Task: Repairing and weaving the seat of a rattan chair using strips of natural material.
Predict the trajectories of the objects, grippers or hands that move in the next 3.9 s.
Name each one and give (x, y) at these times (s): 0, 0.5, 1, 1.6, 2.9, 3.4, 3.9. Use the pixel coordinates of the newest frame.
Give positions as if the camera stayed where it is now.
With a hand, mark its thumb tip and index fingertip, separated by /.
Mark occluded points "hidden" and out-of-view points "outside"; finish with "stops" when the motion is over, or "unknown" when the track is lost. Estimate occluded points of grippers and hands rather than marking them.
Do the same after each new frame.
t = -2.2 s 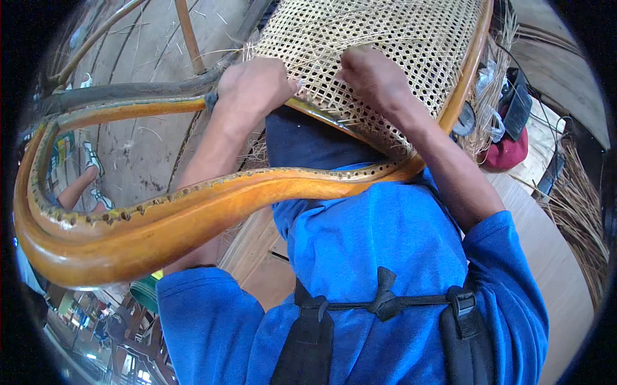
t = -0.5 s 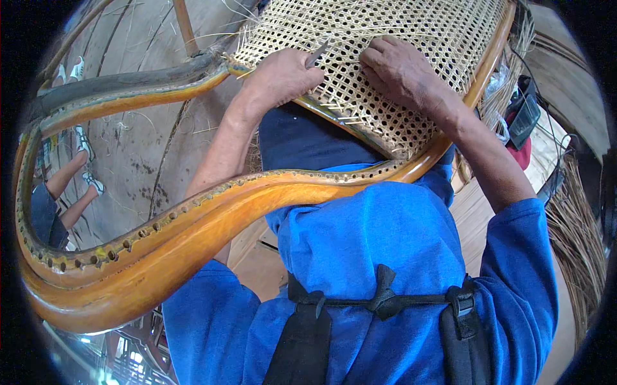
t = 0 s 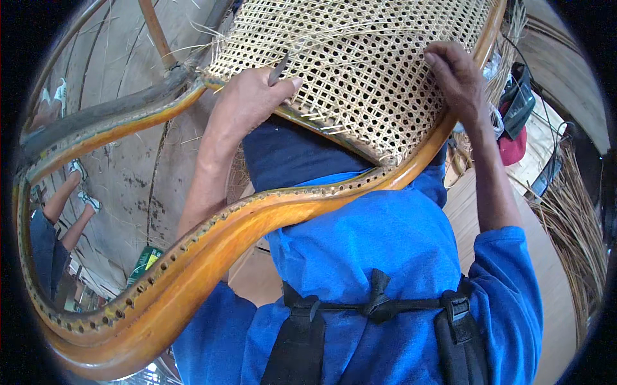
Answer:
small knife with dark wrapped handle: (276, 73) (266, 77) (249, 87) (243, 89) (200, 137) (411, 84) (395, 66)
left hand: (285, 87)/(273, 98) (280, 88)/(269, 103) (276, 90)/(264, 111) (273, 92)/(255, 112) (191, 105)/(211, 132) (296, 96)/(279, 90) (300, 86)/(284, 96)
right hand: (423, 55)/(422, 50) (418, 64)/(418, 56) (416, 69)/(415, 59) (385, 74)/(380, 64) (367, 133)/(361, 119) (414, 95)/(426, 99) (395, 66)/(426, 69)

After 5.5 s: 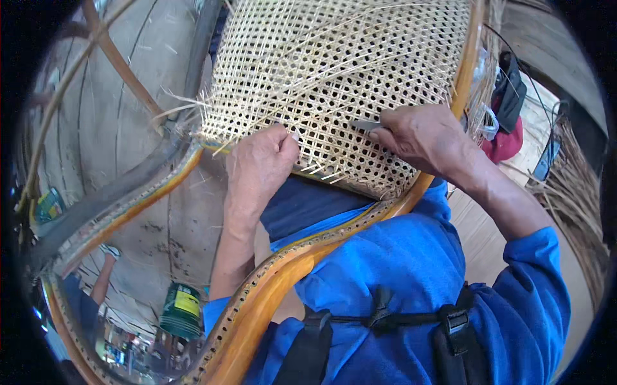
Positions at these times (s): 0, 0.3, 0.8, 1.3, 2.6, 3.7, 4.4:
small knife with dark wrapped handle: (374, 127) (367, 126) (228, 205) (275, 166) (201, 123) (179, 136) (155, 203)
left hand: (287, 139)/(282, 149) (293, 132)/(282, 142) (263, 188)/(260, 165) (306, 164)/(301, 153) (265, 123)/(260, 122) (256, 133)/(241, 127) (241, 147)/(221, 153)
right hand: (377, 132)/(397, 130) (372, 133)/(389, 128) (247, 217)/(249, 206) (361, 111)/(357, 101) (321, 134)/(326, 133) (314, 127)/(314, 119) (272, 142)/(271, 134)

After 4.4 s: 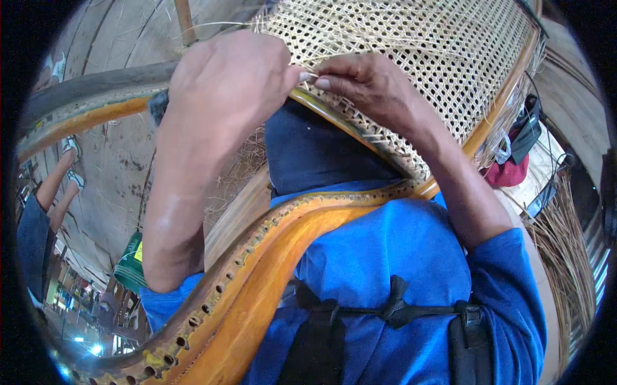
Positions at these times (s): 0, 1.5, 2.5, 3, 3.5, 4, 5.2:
small knife with dark wrapped handle: (161, 106) (189, 90) (175, 139) (362, 97) (378, 78) (396, 73) (421, 94)
left hand: (292, 72)/(263, 73) (277, 77)/(260, 78) (257, 92)/(241, 93) (316, 93)/(293, 82) (309, 95)/(293, 103) (308, 92)/(292, 105) (260, 142)/(249, 132)
right hand: (322, 80)/(318, 76) (351, 85)/(344, 80) (407, 69)/(401, 69) (368, 111)/(365, 115) (385, 89)/(396, 85) (398, 83)/(393, 75) (426, 122)/(420, 102)

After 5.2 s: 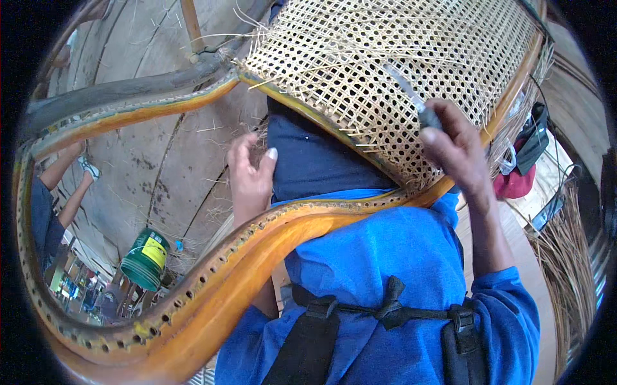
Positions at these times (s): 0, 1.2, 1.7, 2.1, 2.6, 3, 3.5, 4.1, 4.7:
small knife with dark wrapped handle: (418, 106) (278, 126) (254, 150) (255, 174) (269, 164) (234, 231) (254, 167) (293, 77) (302, 68)
shears with black loop handles: hidden hidden (471, 187) (471, 187) (471, 187) (471, 187) (455, 199) (488, 210) (478, 190)
left hand: (264, 148)/(254, 137) (299, 99)/(295, 114) (229, 118)/(262, 127) (242, 160)/(265, 163) (277, 137)/(278, 149) (193, 202)/(215, 201) (258, 217)/(253, 214) (336, 87)/(321, 80) (340, 80)/(323, 72)
right hand: (421, 134)/(418, 114) outside (470, 177)/(470, 174) (451, 181)/(453, 176) (462, 175)/(463, 173) (471, 168)/(470, 163) (447, 196)/(451, 187) (484, 207)/(476, 192) (475, 190)/(466, 178)

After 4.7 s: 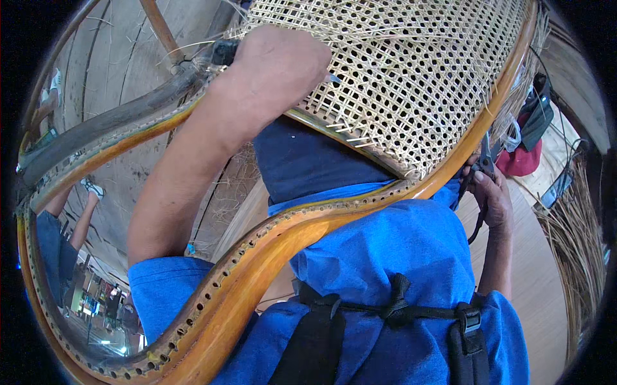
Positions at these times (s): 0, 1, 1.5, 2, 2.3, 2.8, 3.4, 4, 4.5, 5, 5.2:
small knife with dark wrapped handle: (278, 65) (269, 71) (323, 87) (332, 92) (325, 85) (325, 81) (326, 78) (330, 76) (334, 81) (293, 158) (282, 180)
shears with black loop handles: (481, 178) (481, 176) (482, 171) (456, 153) (424, 138) (411, 134) (406, 131) (416, 128) (419, 134) (473, 207) hidden
left hand: (320, 71)/(301, 66) (315, 80)/(297, 74) (317, 82)/(290, 74) (330, 106)/(313, 97) (324, 98)/(313, 92) (329, 86)/(319, 86) (326, 86)/(316, 87) (326, 86)/(317, 87) (324, 91)/(315, 87) (266, 145)/(262, 154) (257, 163)/(255, 160)
right hand: (479, 173)/(470, 160) (478, 166)/(470, 164) (478, 164)/(469, 165) (448, 144)/(440, 164) (392, 122)/(411, 153) (376, 115)/(402, 151) (374, 117)/(408, 149) (368, 110)/(397, 140) (369, 126)/(398, 140) (461, 189)/(463, 192) (432, 185)/(439, 183)

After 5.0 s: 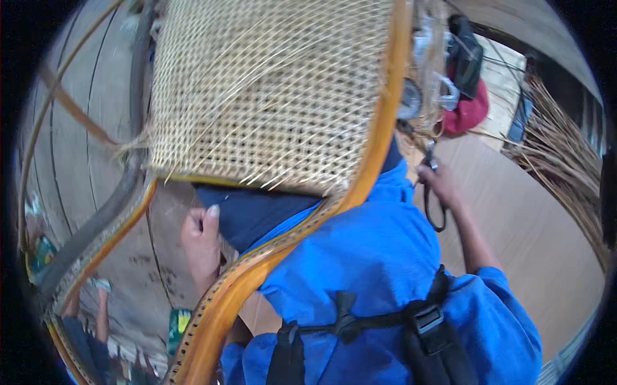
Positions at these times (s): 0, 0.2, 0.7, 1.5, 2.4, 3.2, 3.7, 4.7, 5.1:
small knife with dark wrapped handle: (243, 210) (247, 230) (253, 258) (200, 195) (183, 236) (184, 212) (170, 224) (153, 174) (134, 188)
shears with black loop handles: (431, 183) hidden hidden hidden hidden (399, 59) (375, 84) (269, 154) (222, 194)
short thin rattan strip: hidden hidden hidden (175, 204) (157, 237) (226, 209) (197, 194) (210, 221) (195, 209)
left hand: (213, 211)/(213, 219) (215, 227)/(214, 224) (257, 260)/(259, 261) (204, 193)/(207, 194) (181, 227)/(182, 221) (213, 205)/(218, 199) (185, 226)/(181, 219) (176, 165)/(179, 168) (152, 163)/(155, 162)
right hand: (417, 167)/(422, 168) (393, 173)/(400, 168) (328, 171)/(329, 160) (369, 103)/(373, 89) (425, 112)/(430, 101) (370, 18)/(368, 25) (346, 50)/(339, 45) (264, 176)/(282, 144) (226, 215)/(240, 183)

